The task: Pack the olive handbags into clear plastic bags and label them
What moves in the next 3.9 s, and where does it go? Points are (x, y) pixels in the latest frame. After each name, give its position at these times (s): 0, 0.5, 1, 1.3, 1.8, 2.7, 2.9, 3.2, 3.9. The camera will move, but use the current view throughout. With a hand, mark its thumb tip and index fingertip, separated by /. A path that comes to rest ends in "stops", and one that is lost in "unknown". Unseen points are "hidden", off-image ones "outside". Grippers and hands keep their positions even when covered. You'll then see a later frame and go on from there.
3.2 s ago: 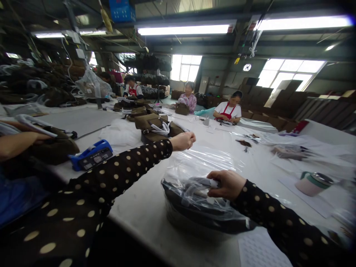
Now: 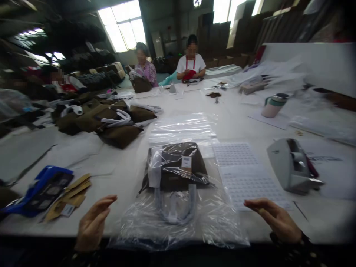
olive handbag: (176, 169) (176, 169) (176, 169) (176, 169) (176, 169) (176, 169) (176, 169) (176, 169) (166, 173)
clear plastic bag: (178, 197) (178, 197) (178, 197) (178, 197) (178, 197) (178, 197) (178, 197) (178, 197) (170, 181)
sheet of sticker labels: (251, 187) (251, 187) (254, 186) (259, 187) (257, 185) (261, 181) (257, 176) (143, 170) (143, 170)
small sticker label: hidden hidden hidden hidden hidden hidden (249, 177) (233, 165) (168, 144)
left hand: (112, 207)/(113, 202) (236, 172)/(235, 167) (237, 173)/(234, 169) (240, 173)/(242, 167) (239, 173)/(244, 168) (232, 175)/(237, 167) (234, 170)/(235, 160) (210, 190)/(213, 181) (150, 155)/(152, 152)
right hand: (256, 209)/(249, 204) (260, 200)/(258, 193) (256, 186)/(253, 183) (245, 175)/(244, 174) (246, 177)/(243, 174) (247, 183)/(245, 183) (251, 177)/(251, 180) (236, 167)/(234, 167) (167, 142)/(173, 144)

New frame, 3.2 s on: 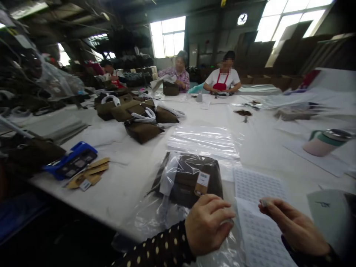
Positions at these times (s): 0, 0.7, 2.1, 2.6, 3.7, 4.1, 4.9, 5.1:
olive handbag: (189, 180) (180, 184) (158, 176) (158, 176) (164, 241) (168, 251) (179, 176) (182, 185)
clear plastic bag: (181, 199) (184, 195) (175, 200) (179, 209) (171, 218) (182, 208) (187, 176) (189, 193)
small sticker label: (263, 202) (188, 154) hidden hidden hidden hidden hidden hidden
left hand: (234, 227)/(239, 218) (168, 160)/(170, 158) (179, 188)/(167, 167) (129, 217)/(128, 222) (100, 194)/(116, 183) (76, 164)/(88, 163) (124, 182)/(130, 183) (136, 210)/(139, 210)
right hand: (268, 207)/(263, 205) (188, 151)/(193, 155) (170, 157)/(177, 151) (145, 219)/(135, 211) unknown

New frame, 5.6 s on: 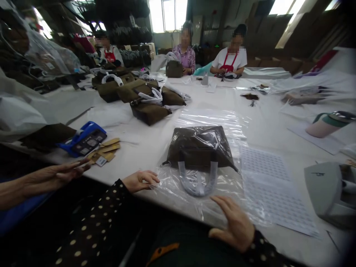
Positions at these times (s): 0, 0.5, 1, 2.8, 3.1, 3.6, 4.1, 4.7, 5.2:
clear plastic bag: (200, 171) (204, 174) (204, 174) (206, 173) (204, 173) (201, 167) (204, 173) (207, 176) (197, 176)
piece of clear tape: hidden hidden hidden (256, 176) (190, 159) hidden hidden hidden hidden
left hand: (154, 189)/(157, 188) (185, 158)/(184, 159) (194, 171)/(194, 161) (196, 173)/(196, 161) (197, 173)/(196, 162) (201, 179)/(196, 162) (207, 217)/(206, 201) (206, 229)/(204, 216) (161, 202)/(165, 205)
right hand: (216, 226)/(216, 200) (194, 213)/(200, 225) (191, 212)/(196, 227) (244, 172)/(249, 175) (192, 162)/(194, 161) (193, 154)/(195, 144) (253, 208)/(239, 203) (244, 190)/(238, 189) (217, 193)/(216, 191)

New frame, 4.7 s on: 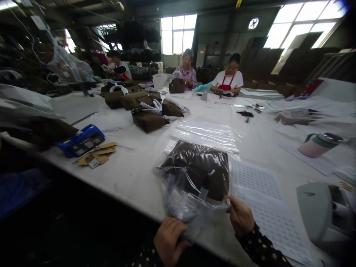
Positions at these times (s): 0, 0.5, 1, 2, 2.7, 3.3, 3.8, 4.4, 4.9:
clear plastic bag: (196, 187) (185, 186) (187, 180) (186, 182) (187, 180) (185, 177) (181, 173) (182, 173) (182, 182)
piece of clear tape: hidden hidden hidden hidden hidden hidden hidden outside (194, 178)
left hand: (188, 244)/(188, 229) (145, 209)/(150, 213) (185, 179)/(184, 178) (179, 170)/(178, 173) (184, 195)/(179, 178) (179, 189)/(176, 174) (180, 186)/(174, 172) (181, 186)/(175, 171) (180, 188)/(172, 173)
right hand: (230, 203)/(225, 202) (203, 204)/(203, 203) (205, 207)/(202, 201) (207, 205)/(209, 208) (200, 195)/(209, 200) (202, 184)/(202, 173) outside outside (195, 179)/(203, 180)

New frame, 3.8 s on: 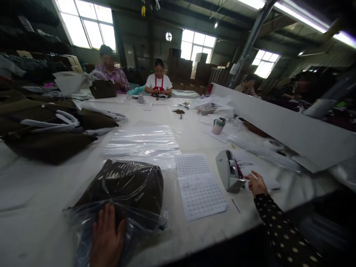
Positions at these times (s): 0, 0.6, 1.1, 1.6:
clear plastic bag: (121, 202) (122, 202) (122, 214) (125, 212)
piece of clear tape: hidden (242, 188) (129, 207) (116, 193)
left hand: (122, 221)/(111, 206) (122, 220)/(111, 204) (122, 224)/(104, 212) (125, 224)/(115, 209)
right hand: (248, 173)/(251, 171) (242, 191)/(250, 198) (128, 209)/(141, 203) (112, 182)/(123, 173)

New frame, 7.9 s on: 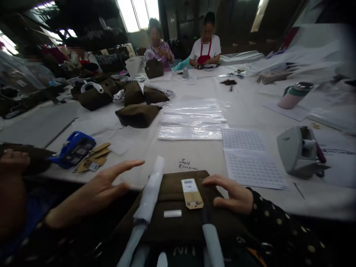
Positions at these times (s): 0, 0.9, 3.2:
olive handbag: (181, 210) (176, 207) (182, 174)
right hand: (215, 206)/(204, 186) (209, 189)/(199, 191) unknown

